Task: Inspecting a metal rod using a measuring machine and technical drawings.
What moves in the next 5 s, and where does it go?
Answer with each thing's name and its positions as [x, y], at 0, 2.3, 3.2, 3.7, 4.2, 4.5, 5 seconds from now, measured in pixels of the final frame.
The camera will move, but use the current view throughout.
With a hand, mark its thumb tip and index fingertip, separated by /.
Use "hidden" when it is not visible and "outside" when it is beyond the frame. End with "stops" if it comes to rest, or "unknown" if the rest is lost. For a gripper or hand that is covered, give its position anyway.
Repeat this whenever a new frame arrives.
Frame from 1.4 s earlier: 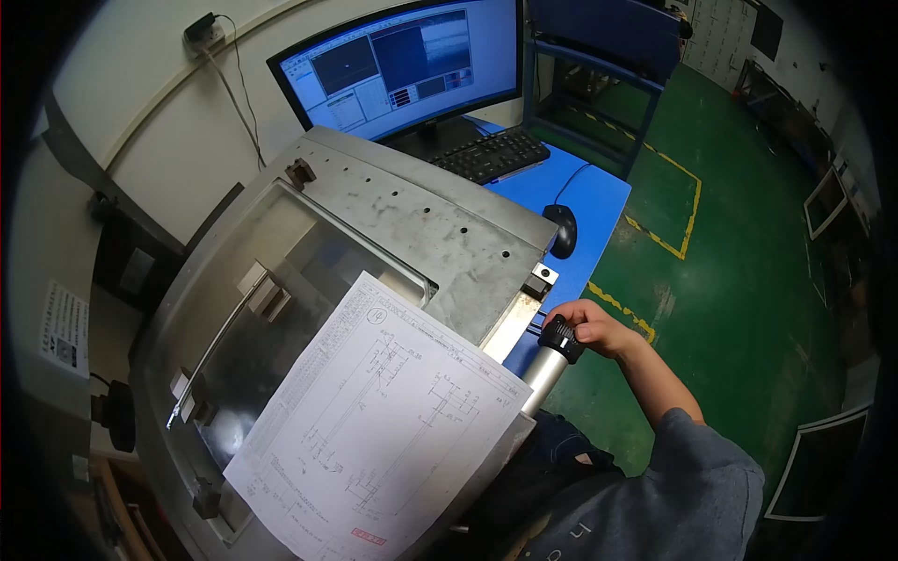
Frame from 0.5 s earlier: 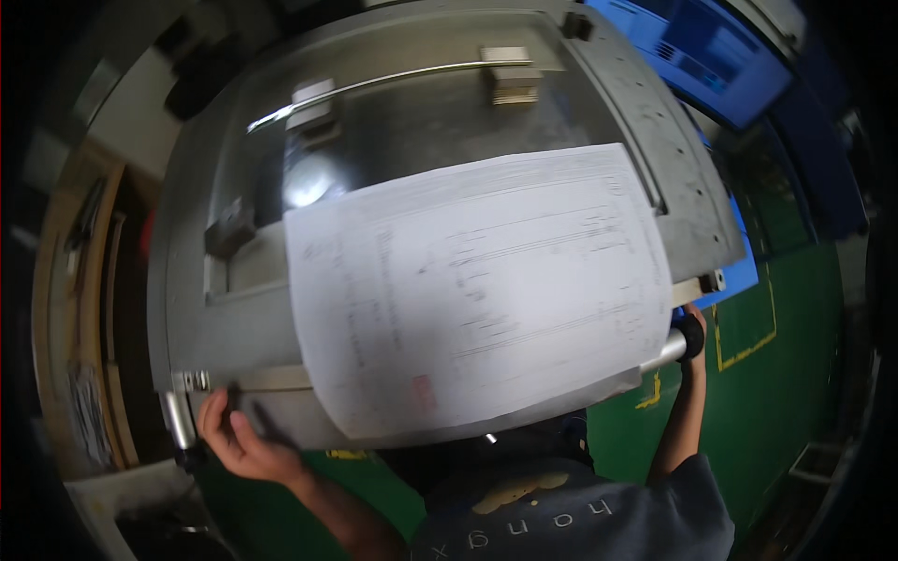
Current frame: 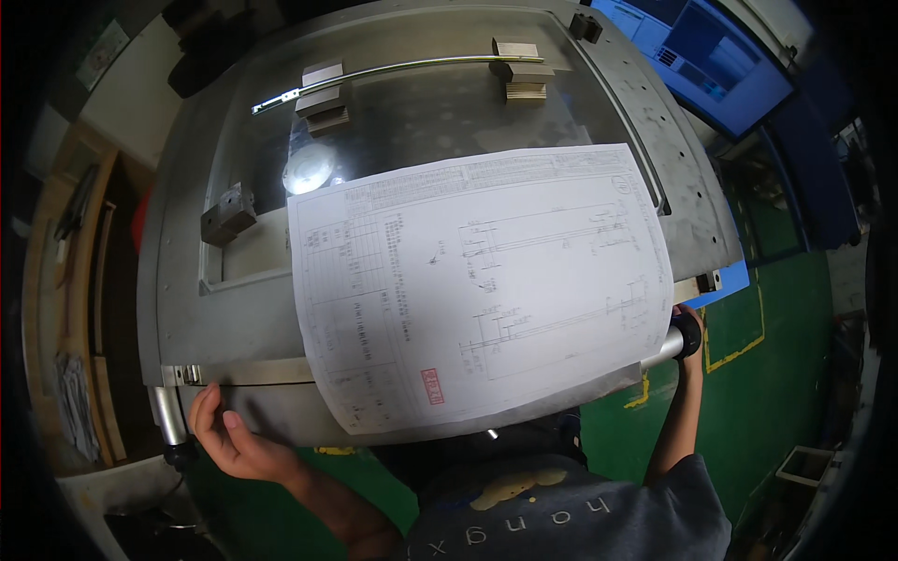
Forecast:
glass-topped measuring stage: [421, 157] [420, 158] [403, 161] [392, 169] [393, 170] [388, 170] [378, 161]
left hand: [227, 414]/[211, 393] [228, 403]/[244, 408] [216, 400]/[231, 402] [209, 401]/[222, 402] stops
right hand: [673, 306]/[674, 305] [667, 332]/[664, 325] [627, 335]/[631, 323] [624, 342]/[667, 307] [627, 343]/[646, 313] [630, 341]/[637, 319] [624, 335]/[649, 306]

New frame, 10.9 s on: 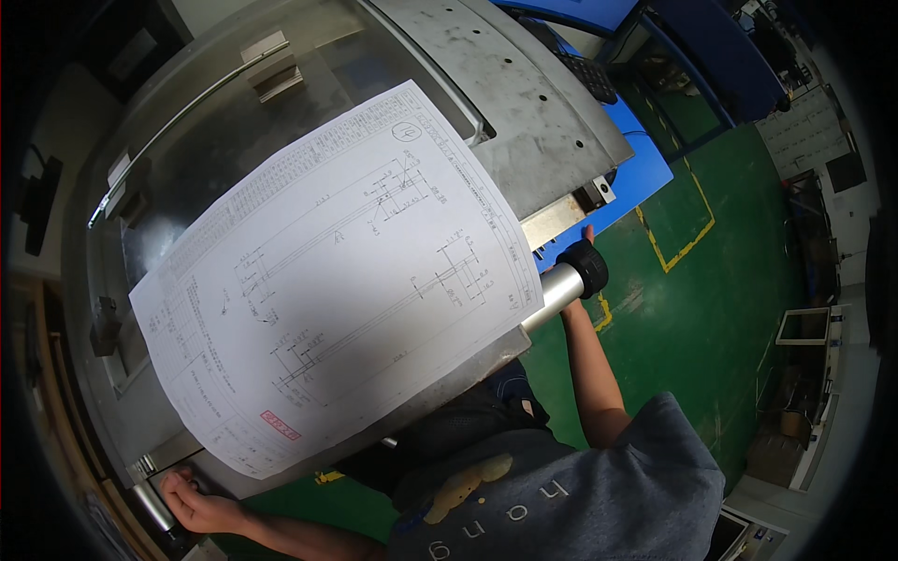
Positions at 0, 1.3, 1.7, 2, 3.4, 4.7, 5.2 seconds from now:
thin metal rod: [175, 118] [175, 118] [175, 118] [175, 118] [175, 118] [185, 120] [207, 104]
black handwheel on silver shaft: [585, 268] [590, 272] [592, 274] [591, 272] [601, 257] [600, 258] [598, 267]
glass-topped measuring stage: [255, 165] [264, 174] [266, 177] [267, 175] [258, 190] [282, 180] [282, 180]
left hand: [168, 477]/[180, 473] [173, 517]/[172, 508] [170, 543]/[159, 542] [170, 540]/[159, 536] [197, 539]/[190, 534] [105, 216]/[111, 208] [104, 222]/[111, 217]
right hand: [544, 261]/[586, 223] [626, 252]/[602, 244] [618, 259]/[597, 256] [614, 256]/[594, 254] [598, 234]/[584, 233] [619, 223]/[598, 220] [612, 229]/[593, 227]

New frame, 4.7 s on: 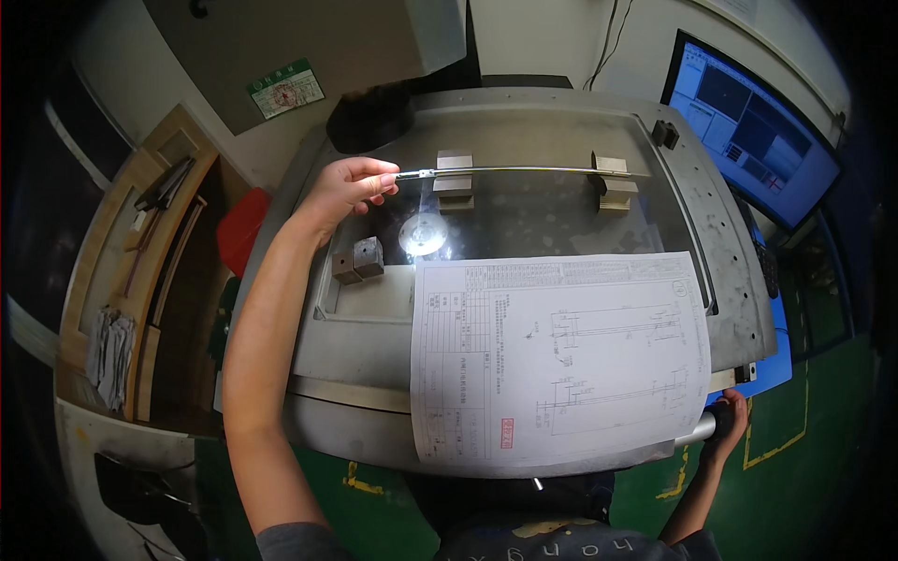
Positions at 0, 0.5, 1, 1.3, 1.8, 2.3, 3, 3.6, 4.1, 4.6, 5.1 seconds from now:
thin metal rod: [519, 168] [542, 170] [510, 169] [511, 167] [505, 167] stops
left hand: [392, 177]/[394, 173] [388, 180]/[394, 181] [377, 178]/[379, 174] [376, 176]/[379, 172] [371, 178]/[372, 169] [201, 308]/[200, 293] [203, 432]/[227, 431] [205, 440]/[216, 433] [222, 442]/[203, 425] [242, 460]/[206, 452] [215, 450]/[201, 441]
right hand: [741, 399]/[727, 392] [734, 403]/[721, 397] [727, 407]/[715, 399] [729, 405]/[715, 398] [729, 405]/[716, 395] [714, 414]/[702, 421] [727, 401]/[710, 420] [726, 392]/[707, 410] [727, 392]/[709, 409] [726, 391]/[710, 408] [727, 409]/[710, 416]

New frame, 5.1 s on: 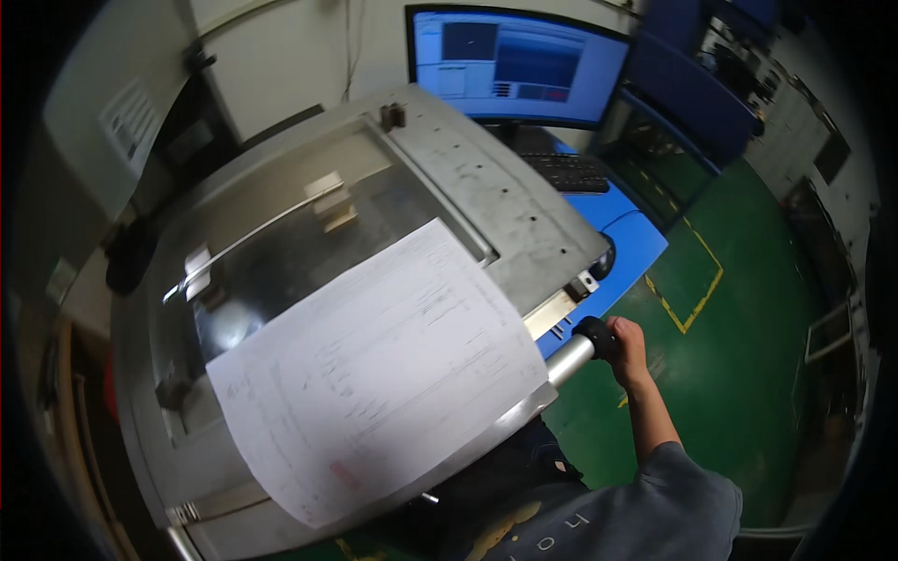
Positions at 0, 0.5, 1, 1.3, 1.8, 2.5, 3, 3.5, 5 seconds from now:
right hand: [616, 320]/[603, 335] [617, 319]/[611, 342] [599, 312]/[592, 335] [603, 325]/[591, 341] [614, 310]/[602, 326] [614, 340]/[587, 319] [615, 349]/[590, 317] stops

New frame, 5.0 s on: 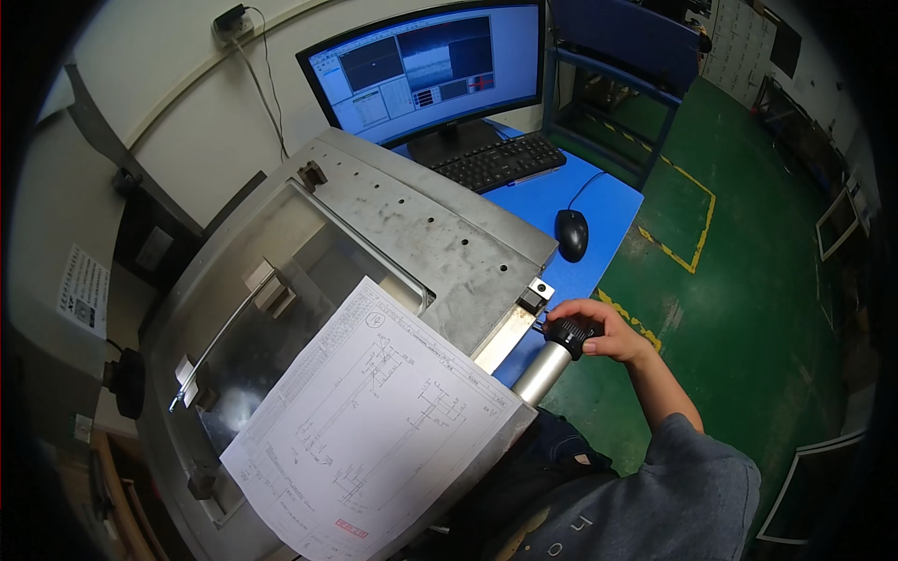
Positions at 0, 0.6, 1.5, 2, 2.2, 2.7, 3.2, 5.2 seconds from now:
right hand: [585, 349]/[554, 313] [586, 348]/[554, 313] [584, 349]/[553, 314] [577, 250]/[581, 238] [556, 237]/[574, 207] [561, 236]/[567, 213] unknown

